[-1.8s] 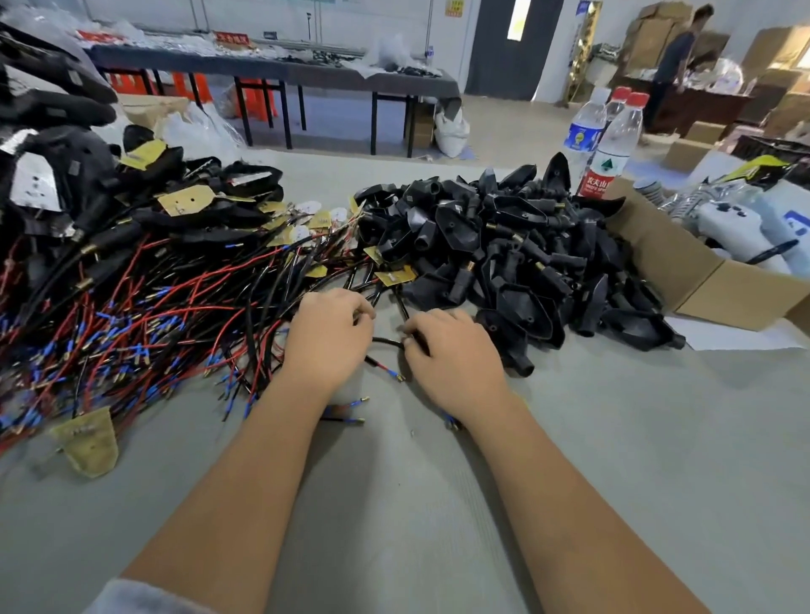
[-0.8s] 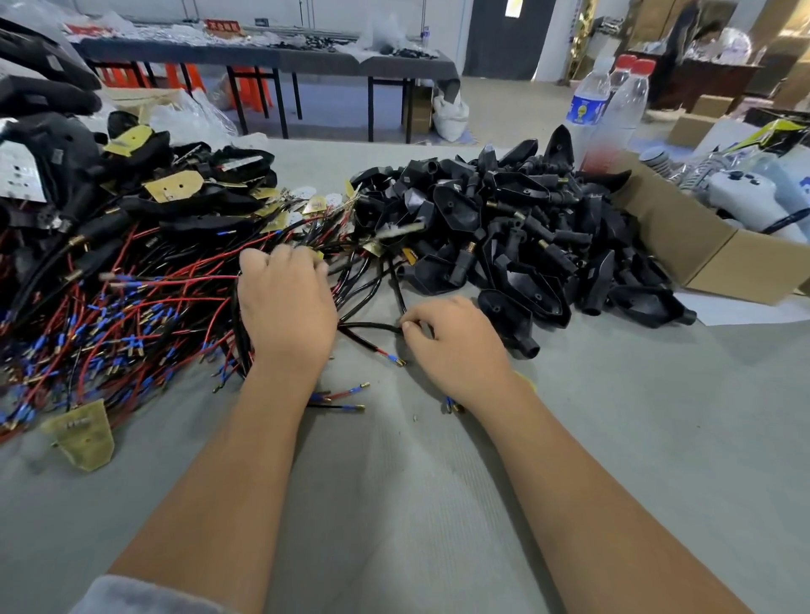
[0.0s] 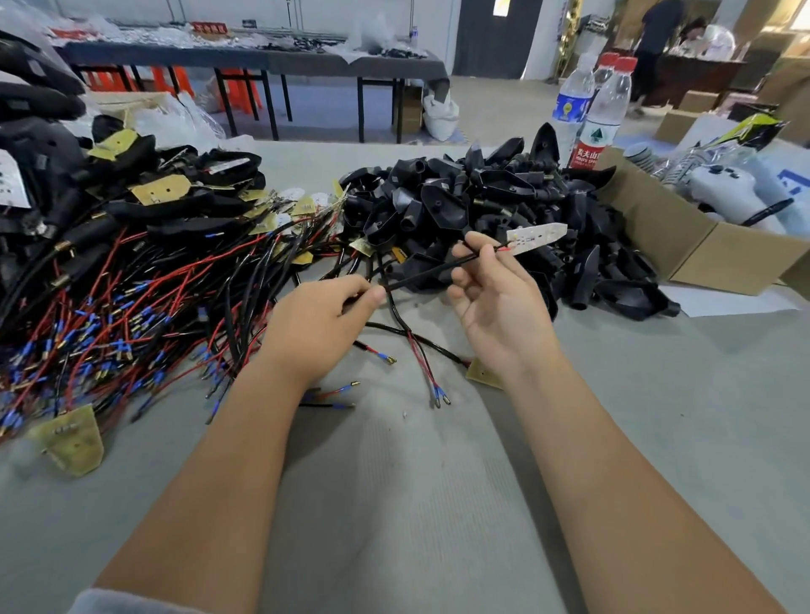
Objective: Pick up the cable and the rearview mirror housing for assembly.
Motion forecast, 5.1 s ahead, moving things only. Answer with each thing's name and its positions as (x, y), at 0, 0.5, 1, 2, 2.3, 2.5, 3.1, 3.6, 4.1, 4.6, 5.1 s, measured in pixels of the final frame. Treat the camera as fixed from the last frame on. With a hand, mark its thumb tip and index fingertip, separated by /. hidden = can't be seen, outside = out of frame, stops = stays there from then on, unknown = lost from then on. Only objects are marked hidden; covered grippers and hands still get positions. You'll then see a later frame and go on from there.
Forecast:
black cable with red leads and LED board: (411, 276) (413, 265) (523, 253) (492, 260) (493, 264) (497, 274) (506, 248) (513, 245) (503, 259) (511, 256) (501, 269)
black mirror housing: hidden hidden hidden (430, 336) (427, 329) (432, 326) (438, 334) (369, 297) (381, 272) (418, 283) (431, 275)
left hand: (376, 284)/(371, 309) (366, 282)/(368, 300) (387, 288)/(390, 300) (395, 284)/(396, 306) (403, 275)/(420, 279) (405, 274)/(425, 277) (436, 292)/(388, 243) (368, 280)/(379, 268) (378, 286)/(371, 268) (381, 277)/(386, 264) (395, 283)/(405, 268)
right hand: (477, 249)/(461, 236) (495, 242)/(479, 233) (480, 248)/(464, 265) (447, 260)/(436, 256) (432, 272)/(429, 254) (437, 267)/(436, 258) (450, 252)/(444, 256) (442, 264)/(452, 260) (433, 281)/(429, 276) (440, 280)/(436, 275) (420, 283)/(417, 277)

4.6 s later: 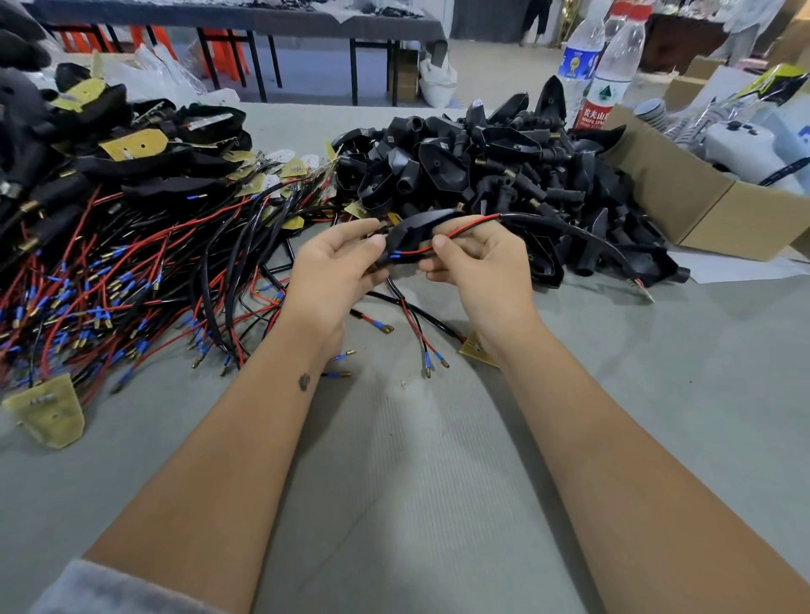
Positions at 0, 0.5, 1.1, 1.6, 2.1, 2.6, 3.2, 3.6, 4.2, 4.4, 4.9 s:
black cable with red leads and LED board: (516, 216) (505, 231) (450, 227) (415, 232) (406, 234) (331, 229) (323, 229) (302, 239) (294, 231) (293, 219) (297, 207)
black mirror housing: (418, 232) (436, 225) (416, 243) (424, 241) (423, 247) (389, 227) (396, 234) (431, 254) (428, 246) (429, 249) (420, 252)
left hand: (377, 241)/(382, 226) (392, 247)/(402, 231) (317, 223)/(345, 212) (337, 220)/(370, 206) (350, 228)/(379, 218) (274, 228)/(317, 219) (272, 227)/(318, 228) (375, 229)/(396, 225) (392, 246)/(396, 222) (390, 242)/(400, 220) (402, 248)/(397, 209)
right hand: (440, 244)/(436, 238) (418, 246)/(415, 240) (477, 224)/(470, 230) (445, 226)/(436, 235) (457, 229)/(448, 229) (486, 220)/(451, 240) (476, 237)/(466, 228) (440, 249)/(440, 245) (439, 238)/(434, 259) (436, 239)/(433, 257) (408, 247)/(437, 268)

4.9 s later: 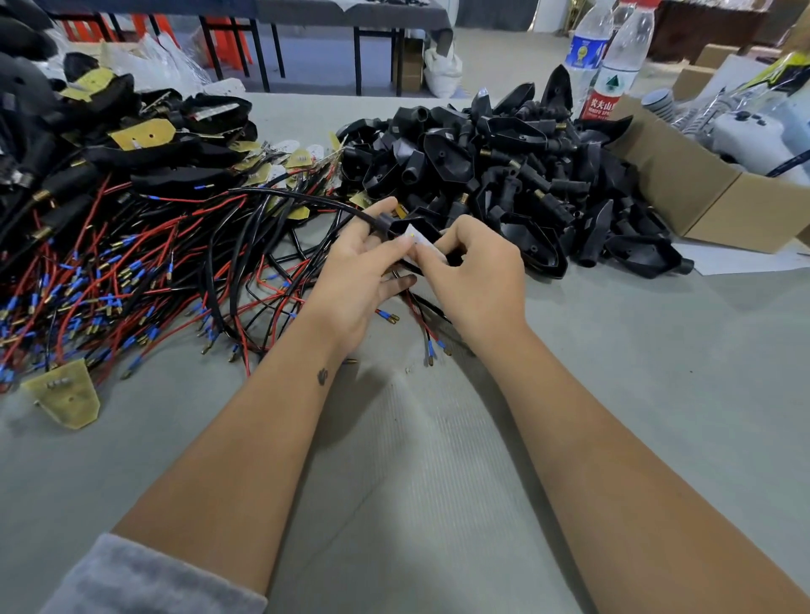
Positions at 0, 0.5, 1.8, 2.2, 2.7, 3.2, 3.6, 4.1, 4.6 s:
black cable with red leads and LED board: (304, 197) (320, 196) (387, 225) (412, 231) (451, 276) (468, 302) (461, 291) (392, 303) (384, 328)
black mirror housing: (425, 243) (425, 258) (381, 377) (379, 385) (364, 391) (467, 443) (490, 439) (490, 444) (500, 457)
left hand: (408, 239)/(402, 200) (404, 234)/(411, 210) (384, 249)/(385, 206) (403, 268)/(417, 221) (413, 274)/(440, 259) (316, 216)/(315, 197) (354, 218)/(369, 206) (333, 213)/(354, 213) (368, 224)/(387, 221)
right hand: (413, 238)/(442, 258) (406, 244)/(430, 244) (439, 234)/(423, 253) (433, 203)/(414, 219) (439, 228)/(429, 228) (413, 251)/(399, 251) (427, 231)/(415, 235) (406, 236)/(395, 238) (432, 239)/(441, 211)

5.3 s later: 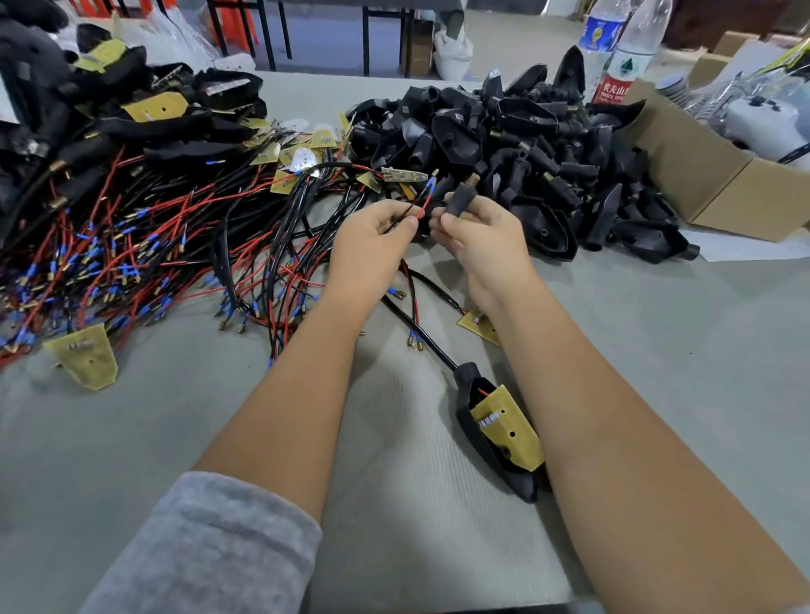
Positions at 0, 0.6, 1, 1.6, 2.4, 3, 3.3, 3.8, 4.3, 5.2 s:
black cable with red leads and LED board: (399, 314) (401, 314) (396, 310) (397, 310) (397, 312) (399, 314) (403, 314) (410, 317) (420, 303) (440, 292)
black mirror housing: (497, 432) (494, 431) (494, 433) (495, 434) (496, 434) (498, 437) (505, 450) (511, 461) (504, 455) (491, 446)
black rubber stalk with brass tip: (462, 197) (481, 195) (474, 203) (477, 202) (474, 205) (449, 209) (442, 213) (427, 217) (439, 213) (442, 219)
left hand: (412, 219)/(425, 209) (420, 228)/(434, 228) (415, 227)/(433, 224) (419, 218)/(431, 213) (414, 212)/(426, 212) (417, 218)/(420, 222) (389, 231)/(407, 207) (391, 228)/(412, 210) (405, 230)/(406, 211) (382, 216)/(409, 209)
right hand: (445, 225)/(442, 206) (464, 191)/(457, 195) (460, 200)/(454, 200) (476, 190)/(465, 200) (464, 195)/(455, 202) (435, 206)/(430, 206) (427, 213)/(421, 206) (441, 200)/(422, 200) (458, 199)/(441, 193) (469, 211)/(443, 208)

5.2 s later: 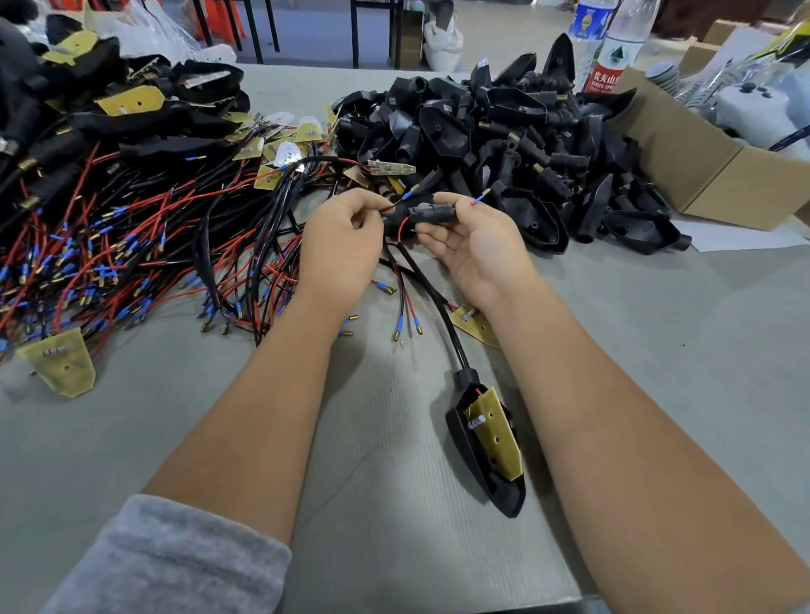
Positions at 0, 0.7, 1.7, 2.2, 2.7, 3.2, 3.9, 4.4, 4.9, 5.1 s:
black cable with red leads and LED board: (430, 289) (441, 287) (427, 295) (431, 299) (432, 291) (429, 291) (433, 290) (425, 297) stops
black rubber stalk with brass tip: (432, 214) (439, 210) (423, 209) (425, 212) (429, 206) (423, 206) (416, 200) (419, 204) (426, 205) (441, 198)
left hand: (370, 212)/(396, 203) (366, 205)/(387, 180) (384, 210)/(393, 215) (394, 213)/(402, 223) (378, 205)/(382, 208) (378, 200)/(385, 210) (380, 202)/(386, 212) (391, 204)/(400, 210) (400, 221)/(405, 207) (412, 229)/(420, 218)
right hand: (459, 204)/(432, 202) (468, 206)/(440, 199) (451, 196)/(424, 193) (441, 194)/(419, 197) (439, 199)/(434, 192) (431, 199)/(430, 195) (421, 205)/(416, 195) (418, 205)/(416, 204) (426, 197)/(429, 202) (448, 187)/(446, 193)

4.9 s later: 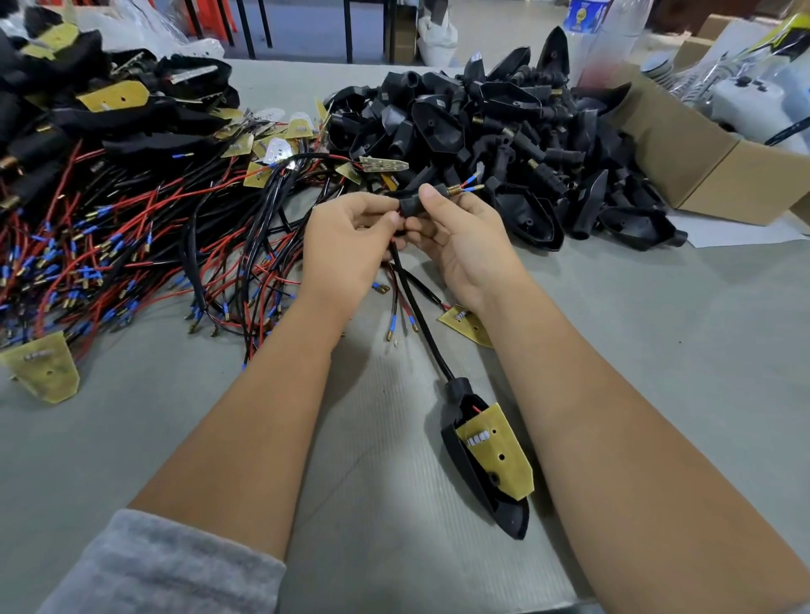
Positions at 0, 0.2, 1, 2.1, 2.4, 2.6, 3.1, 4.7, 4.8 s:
black cable with red leads and LED board: (413, 304) (416, 301) (358, 325) (397, 273) (401, 253) (455, 213) (441, 198) (451, 181) (461, 184)
black mirror housing: (486, 458) (483, 454) (377, 454) (331, 415) (316, 384) (314, 353) (323, 328) (357, 302) (359, 298)
black rubber stalk with brass tip: (419, 203) (435, 195) (425, 211) (438, 224) (428, 227) (419, 236) (412, 225) (415, 218) (421, 219)
left hand: (393, 219)/(398, 205) (405, 227)/(414, 216) (404, 199)/(415, 208) (423, 227)/(428, 247) (409, 226)/(421, 259) (401, 234)/(410, 266) (397, 227)/(406, 255) (391, 227)/(399, 235) (401, 218)/(404, 229)
right hand: (420, 194)/(422, 200) (441, 184)/(440, 190) (436, 190)/(409, 190) (525, 152)/(495, 171) (549, 156)/(520, 171) (567, 169)/(536, 178) (441, 185)/(425, 198) (392, 219)/(389, 224) (403, 218)/(402, 222)

